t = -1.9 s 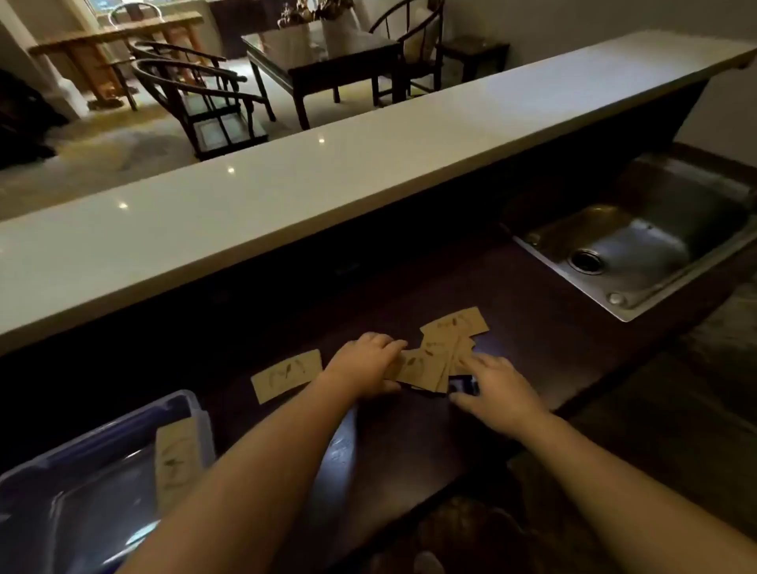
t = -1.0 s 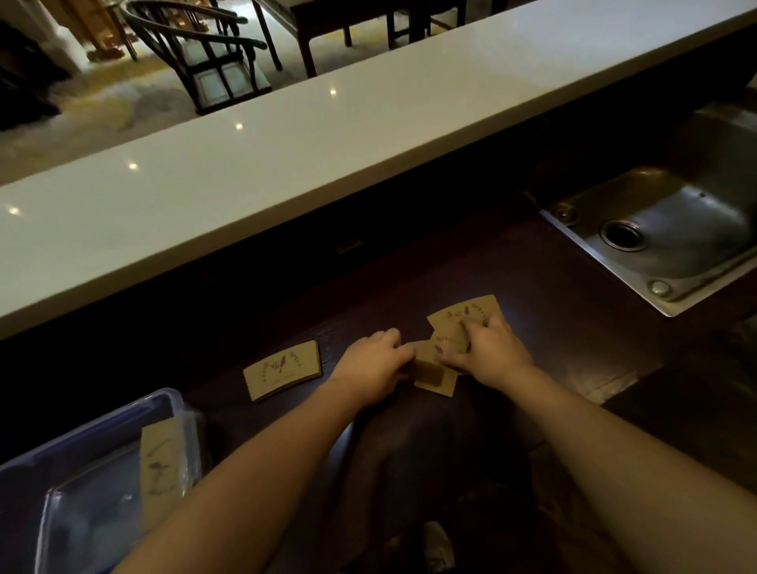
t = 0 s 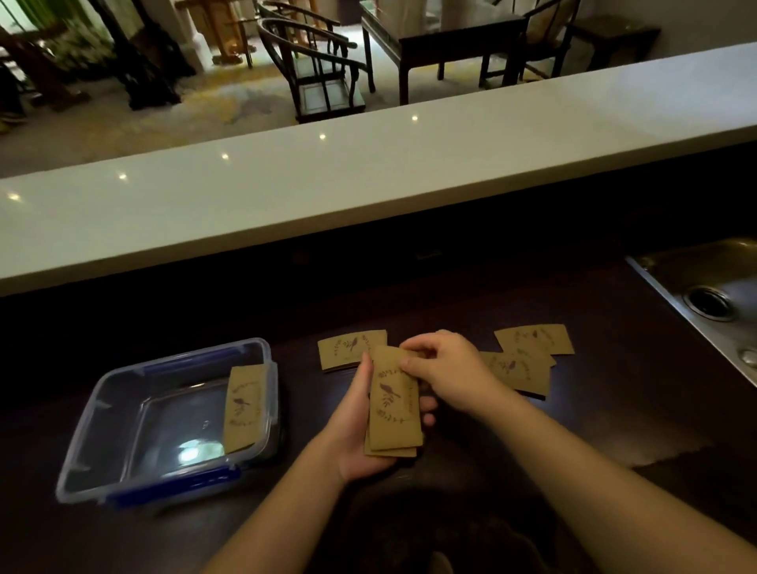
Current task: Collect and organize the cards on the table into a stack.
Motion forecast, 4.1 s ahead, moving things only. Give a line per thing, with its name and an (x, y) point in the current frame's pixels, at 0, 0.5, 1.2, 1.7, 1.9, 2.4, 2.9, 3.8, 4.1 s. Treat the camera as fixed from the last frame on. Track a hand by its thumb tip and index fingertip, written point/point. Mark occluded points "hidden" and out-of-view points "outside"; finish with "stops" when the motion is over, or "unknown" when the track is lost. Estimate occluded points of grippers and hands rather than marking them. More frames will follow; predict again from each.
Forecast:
stack of brown cards: (393, 408) (374, 404) (389, 404) (403, 421) (411, 425) (401, 418) (402, 422) (385, 409) (383, 407)
brown printed card: (395, 396) (376, 400) hidden hidden hidden hidden hidden hidden hidden
brown printed card: (518, 372) (500, 368) (491, 355) (413, 413) (415, 423) hidden hidden hidden hidden
brown printed card: (531, 352) (531, 352) (531, 352) (531, 352) (531, 352) (512, 367) (456, 401) hidden hidden
brown printed card: (536, 338) (536, 338) (536, 338) (536, 338) (536, 338) (536, 338) (536, 338) (522, 340) (494, 326)
left hand: (369, 353)/(431, 382) (354, 356)/(404, 377) (392, 390)/(394, 367) (404, 389)/(411, 370) (408, 409)/(404, 363) (396, 403)/(401, 372) (396, 403)/(390, 367) (386, 397)/(375, 360) (380, 391)/(377, 356)
right hand: (399, 356)/(397, 344) (505, 381)/(522, 353) (524, 366)/(508, 331) (430, 395)/(419, 376) (419, 396)/(415, 373) (495, 380)/(541, 367) (441, 379)/(436, 366) (505, 346)/(561, 347) (512, 325)/(513, 318)

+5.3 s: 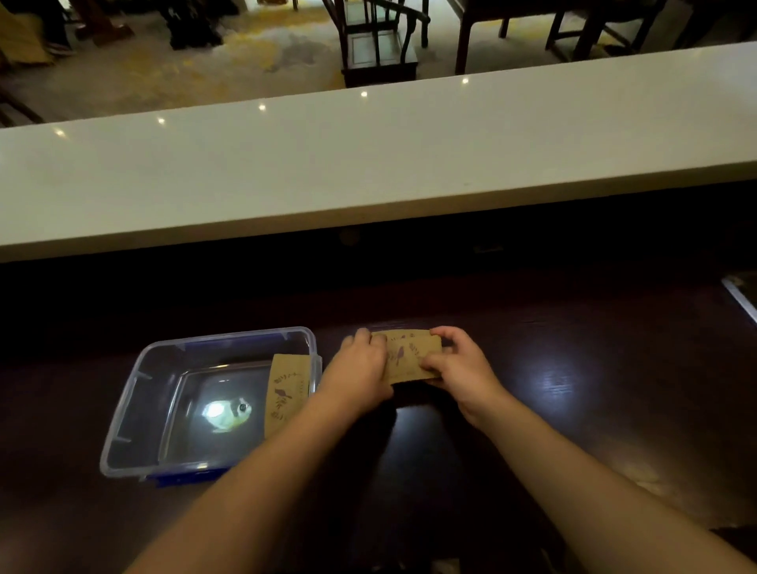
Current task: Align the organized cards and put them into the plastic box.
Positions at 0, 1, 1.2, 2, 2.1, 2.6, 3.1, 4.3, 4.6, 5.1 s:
stack of brown cards: (406, 355) (407, 346) (410, 346) (417, 353) (426, 354) (438, 364) (440, 365) (278, 390) (215, 392) (237, 409)
left hand: (387, 382)/(380, 339) (386, 356)/(387, 324) (388, 353)/(393, 317) (402, 366)/(404, 340) (404, 366)/(408, 341) (417, 384)/(416, 345) (413, 384)/(413, 341) (269, 389)/(279, 377) (202, 393)/(214, 387) (229, 410)/(233, 404)
right hand: (420, 361)/(426, 334) (419, 369)/(404, 311) (426, 364)/(408, 309) (426, 375)/(431, 347) (441, 373)/(435, 346) (454, 381)/(449, 339) (455, 374)/(444, 338) (282, 351)/(283, 315) (308, 359)/(309, 367) (305, 375)/(304, 376)

